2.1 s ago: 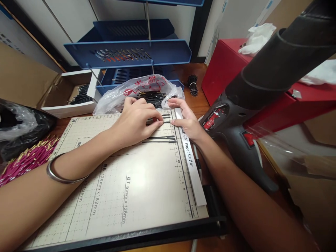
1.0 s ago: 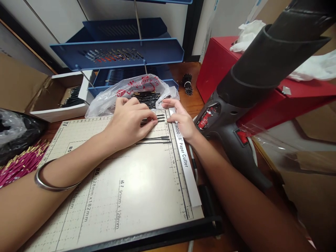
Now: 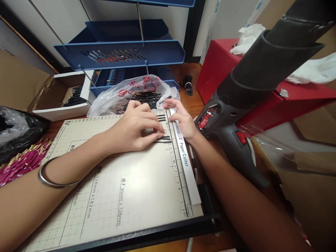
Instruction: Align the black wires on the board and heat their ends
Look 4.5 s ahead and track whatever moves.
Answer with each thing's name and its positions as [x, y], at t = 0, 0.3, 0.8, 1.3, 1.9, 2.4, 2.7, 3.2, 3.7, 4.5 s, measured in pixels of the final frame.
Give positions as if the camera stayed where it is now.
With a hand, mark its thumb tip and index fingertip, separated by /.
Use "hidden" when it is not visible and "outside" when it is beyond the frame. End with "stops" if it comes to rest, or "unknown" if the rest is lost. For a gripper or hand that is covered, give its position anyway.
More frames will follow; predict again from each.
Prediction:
short black wire: [160, 137] [160, 137] [159, 127] [159, 127] [158, 124] stops
left hand: [163, 133]/[162, 137] [163, 135]/[162, 138] [160, 126]/[158, 130] [159, 128]/[157, 130] [158, 125]/[154, 127] stops

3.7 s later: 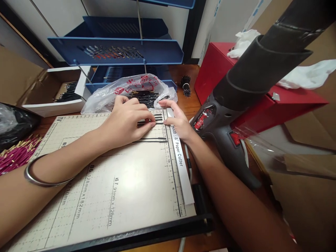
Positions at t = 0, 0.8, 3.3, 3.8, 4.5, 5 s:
short black wire: [152, 139] [152, 139] [156, 129] [156, 129] [155, 127] [155, 126]
right hand: [164, 123]/[160, 104] [165, 121]/[160, 104] [171, 110]/[165, 97] [169, 110]/[164, 95] [166, 123]/[162, 95] [164, 127]/[158, 95]

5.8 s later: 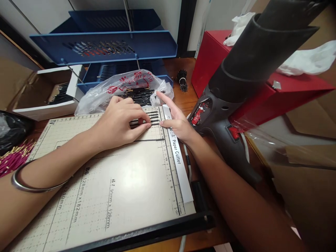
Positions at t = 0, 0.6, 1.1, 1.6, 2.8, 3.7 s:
short black wire: [149, 140] [149, 140] [149, 140] [156, 140] [151, 129] [152, 128]
left hand: [151, 124]/[147, 127] [151, 124]/[148, 127] [152, 125]/[147, 127] [155, 138]/[151, 138] [150, 128]/[147, 131] [152, 129]/[147, 131]

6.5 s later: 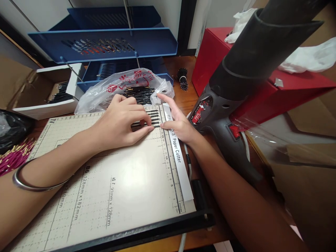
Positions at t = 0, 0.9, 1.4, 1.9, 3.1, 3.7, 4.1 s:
dark gray heat gun: [231, 85] [231, 85] [231, 85] [231, 85] [231, 85] [231, 85] [228, 91]
short black wire: [153, 127] [153, 126] [153, 126] [153, 127] [145, 129] stops
left hand: [153, 127]/[147, 129] [151, 122]/[149, 125] [151, 121]/[149, 125] [151, 121]/[149, 125] [150, 118]/[149, 122] [147, 108]/[145, 116] [147, 108]/[145, 116]

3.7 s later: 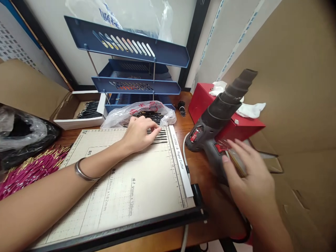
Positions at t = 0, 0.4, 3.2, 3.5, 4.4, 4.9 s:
dark gray heat gun: [213, 122] [213, 122] [242, 62] [238, 66] [231, 67] [231, 68]
left hand: [160, 128]/[156, 133] [160, 128]/[156, 133] [152, 121]/[141, 130] [153, 122]/[142, 131] [146, 115]/[137, 124] [144, 117]/[132, 124]
right hand: [224, 156]/[225, 141] [216, 160]/[215, 146] [243, 49]/[250, 32] [232, 57]/[228, 31] [206, 66]/[214, 54] [206, 67]/[215, 57]

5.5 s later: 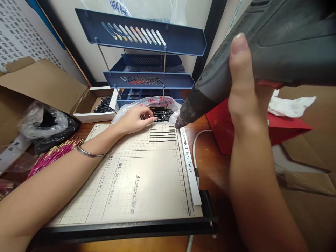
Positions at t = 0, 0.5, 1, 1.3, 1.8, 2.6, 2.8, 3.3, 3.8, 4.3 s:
dark gray heat gun: [268, 46] [270, 44] [264, 47] [263, 46] [264, 47] [268, 44] [266, 44] [262, 47] [259, 47] [253, 49]
left hand: [157, 118]/[152, 120] [158, 123]/[155, 122] [158, 123]/[156, 122] [158, 124]/[156, 122] [151, 118]/[155, 120] [163, 146]/[156, 121] [163, 146]/[156, 121] [164, 146]/[158, 123] [158, 137]/[156, 121] [159, 140]/[157, 123]
right hand: [235, 41]/[244, 27] [238, 39]/[244, 28] [231, 44]/[243, 31] [229, 43]/[238, 31] [231, 42]/[241, 28] [229, 43]/[244, 27] [227, 42]/[237, 29] [228, 46]/[238, 33] [228, 53]/[233, 35] [221, 51]/[226, 37]

